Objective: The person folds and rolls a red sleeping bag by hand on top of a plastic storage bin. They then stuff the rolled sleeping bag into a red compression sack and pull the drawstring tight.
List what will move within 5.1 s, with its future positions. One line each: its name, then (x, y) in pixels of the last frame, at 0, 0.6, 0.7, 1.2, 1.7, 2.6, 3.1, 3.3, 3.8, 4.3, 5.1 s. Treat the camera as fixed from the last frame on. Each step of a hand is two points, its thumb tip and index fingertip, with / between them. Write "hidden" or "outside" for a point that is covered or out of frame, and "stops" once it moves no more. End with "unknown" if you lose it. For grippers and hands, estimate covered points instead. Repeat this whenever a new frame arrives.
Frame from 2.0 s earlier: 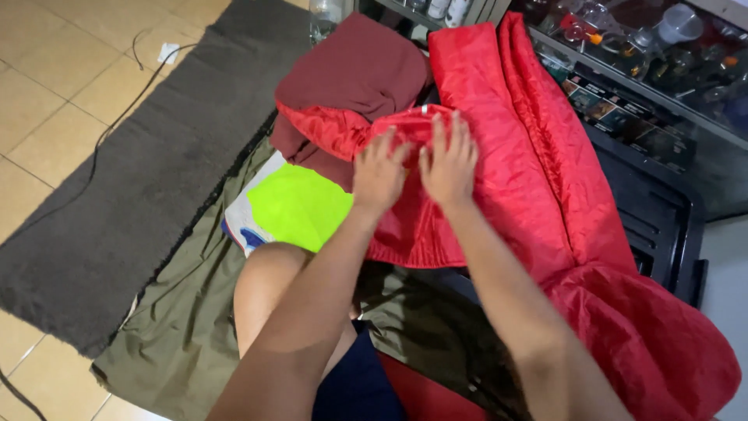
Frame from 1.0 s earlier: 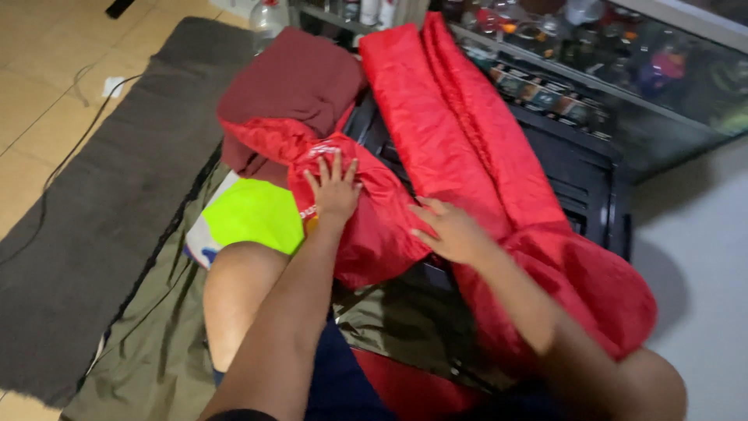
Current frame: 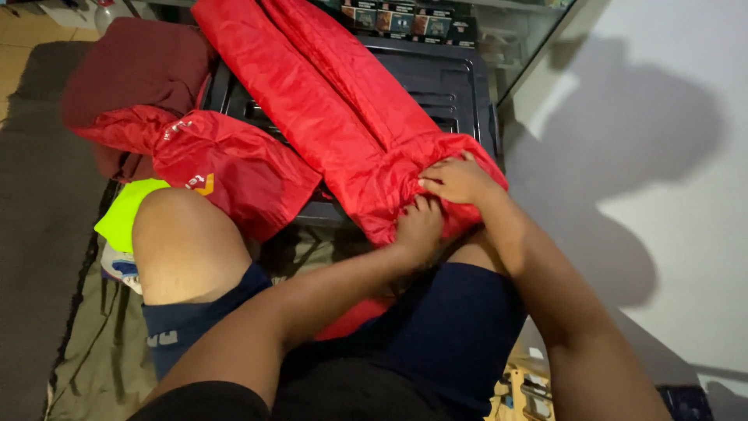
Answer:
left hand: (430, 210)/(427, 209) (355, 225)/(374, 209) (374, 210)/(373, 208) (383, 217)/(390, 192) (410, 240)/(378, 178) (409, 228)/(404, 185) (427, 241)/(421, 166) (428, 227)/(417, 172) (428, 224)/(423, 207) (423, 245)/(366, 199) (408, 242)/(409, 204)
right hand: (420, 181)/(419, 178) (409, 183)/(409, 153) (409, 183)/(412, 158) (400, 172)/(416, 172) (402, 173)/(423, 186) (412, 177)/(436, 176) (424, 184)/(440, 191) (430, 182)/(445, 187) (401, 184)/(426, 196) (407, 187)/(425, 197) (405, 191)/(417, 195)

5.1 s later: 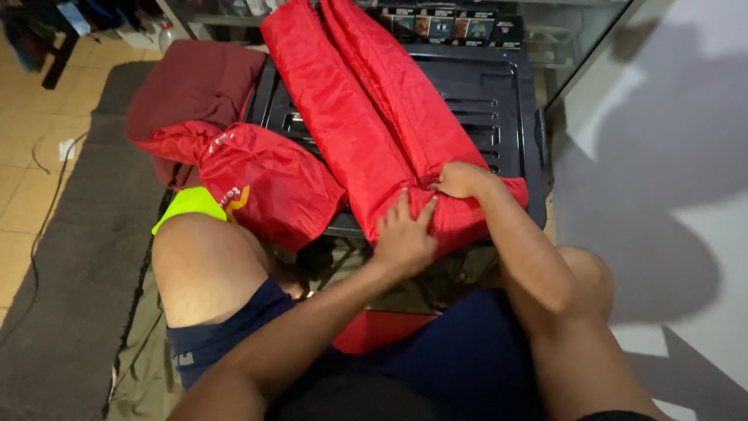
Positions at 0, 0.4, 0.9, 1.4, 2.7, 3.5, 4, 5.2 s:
red sleeping bag: (386, 126) (384, 128) (383, 127) (386, 126) (406, 120) (409, 125) stops
left hand: (432, 238)/(434, 201) (442, 241)/(423, 198) (425, 215)/(422, 207) (427, 251)/(418, 189) (390, 198)/(360, 164) (400, 230)/(397, 176) (404, 229)/(401, 177) (396, 231)/(404, 181)
right hand: (431, 188)/(445, 193) (438, 164)/(445, 161) (432, 171)/(446, 175) (433, 176)/(454, 186) (400, 217)/(415, 177) (421, 177)/(455, 169) (449, 184)/(488, 181) (420, 245)/(427, 187)

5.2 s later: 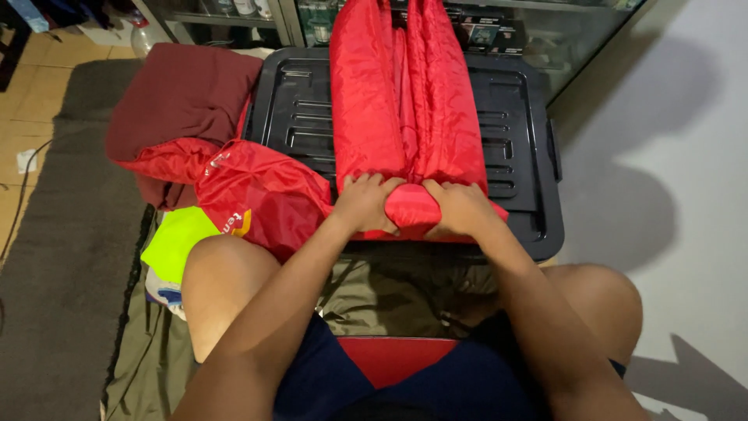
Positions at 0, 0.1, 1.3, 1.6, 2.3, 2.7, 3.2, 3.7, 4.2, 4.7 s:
red sleeping bag: (409, 126) (409, 130) (410, 130) (412, 138) (418, 142) (418, 141) (417, 127) (416, 137) (420, 144) (422, 143)
left hand: (396, 233)/(402, 181) (395, 234)/(409, 177) (376, 235)/(385, 189) (381, 232)/(389, 196) (387, 243)/(401, 188) (396, 230)/(400, 188) (395, 228)/(401, 174) (392, 172)/(375, 151) (408, 166)/(404, 171) (411, 199)/(408, 184)
right hand: (421, 246)/(425, 186) (417, 234)/(427, 190) (436, 251)/(427, 187) (430, 244)/(424, 195) (435, 246)/(429, 191) (419, 248)/(413, 187) (415, 239)/(411, 176) (420, 240)/(409, 182) (415, 244)/(404, 190) (416, 238)/(415, 188)

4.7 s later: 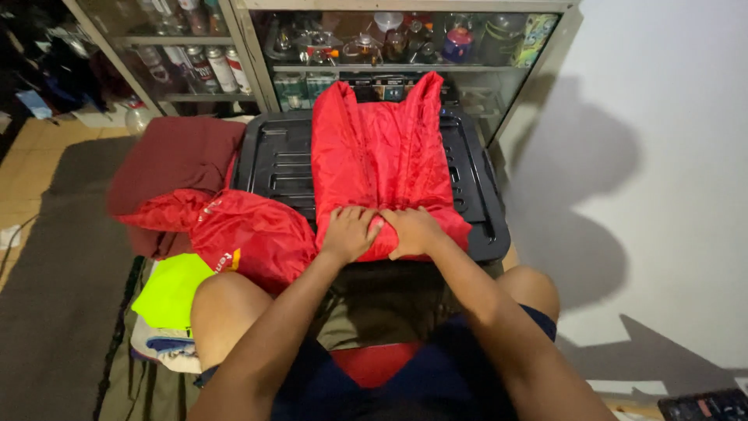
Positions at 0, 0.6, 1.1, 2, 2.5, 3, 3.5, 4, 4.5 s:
red sleeping bag: (383, 175) (384, 184) (379, 197) (387, 190) (398, 182) (397, 191) (400, 213) (406, 221) (405, 216)
left hand: (379, 223)/(376, 213) (365, 247)/(369, 211) (362, 257)/(368, 213) (364, 194)/(348, 183) (436, 175)/(407, 170) (412, 205)/(405, 203) (401, 225)/(397, 222) (408, 232)/(401, 229) (403, 221)/(396, 220)
right hand: (389, 260)/(383, 216) (390, 269)/(384, 212) (387, 266)/(389, 224) (402, 273)/(393, 222) (399, 262)/(390, 223) (408, 267)/(397, 225) (411, 266)/(403, 254) (406, 255)/(405, 225) (394, 270)/(406, 232)

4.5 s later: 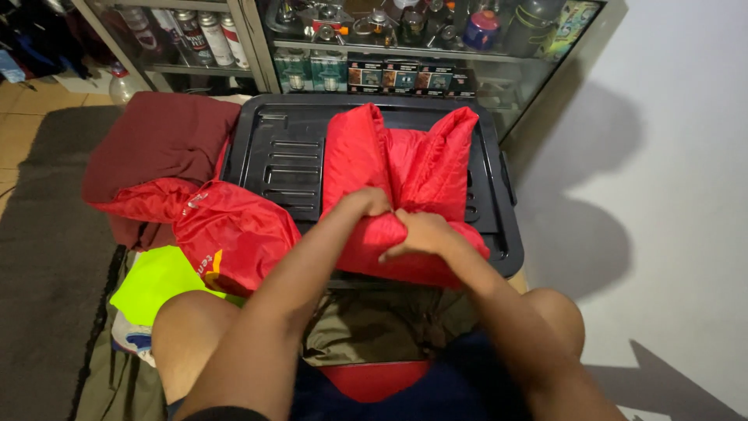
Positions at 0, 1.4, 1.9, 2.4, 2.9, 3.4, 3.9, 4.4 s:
red sleeping bag: (397, 205) (397, 200) (404, 215) (408, 226) (407, 224) (402, 244) (400, 237) (405, 233)
left hand: (395, 209)/(389, 207) (390, 195)/(377, 169) (435, 199)/(422, 179) (429, 186)/(419, 169) (442, 202)/(435, 191) (400, 206)/(402, 194) (399, 210)/(404, 201) (367, 183)/(357, 159)
right hand: (380, 262)/(396, 222) (387, 268)/(383, 205) (392, 269)/(388, 228) (397, 267)/(394, 233) (386, 266)/(401, 241) (393, 273)/(387, 236) (375, 279)/(380, 220) (361, 244)/(383, 218)

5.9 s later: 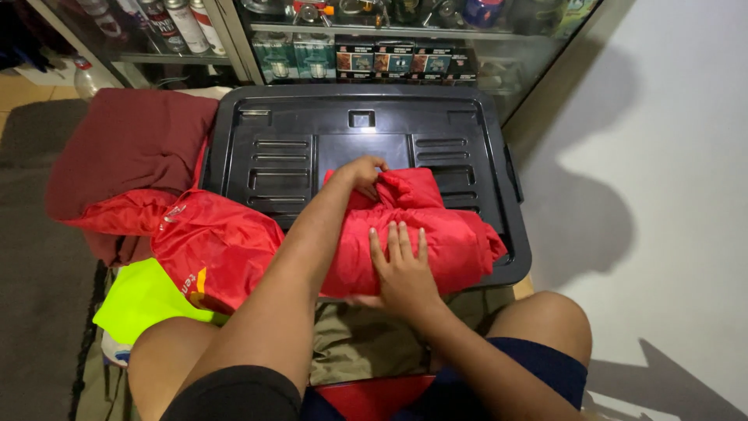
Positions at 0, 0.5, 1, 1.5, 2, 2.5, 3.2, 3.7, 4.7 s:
red sleeping bag: (409, 240) (407, 229) (396, 242) (397, 241) (394, 244) (393, 246) (396, 248) (404, 206) (405, 218)
left hand: (379, 179)/(389, 170) (382, 187)/(394, 188) (377, 218)/(367, 204) (378, 217)/(352, 205) (371, 208)/(352, 205) (381, 220)/(357, 206) (381, 234)/(373, 201) (378, 235)/(389, 178) (378, 244)/(388, 220)
right hand: (357, 303)/(371, 232) (372, 248)/(378, 207) (364, 253)/(375, 212) (374, 256)/(385, 201) (367, 243)/(384, 208) (378, 258)/(387, 212) (380, 277)/(386, 213) (391, 240)/(394, 194) (401, 274)/(377, 192)

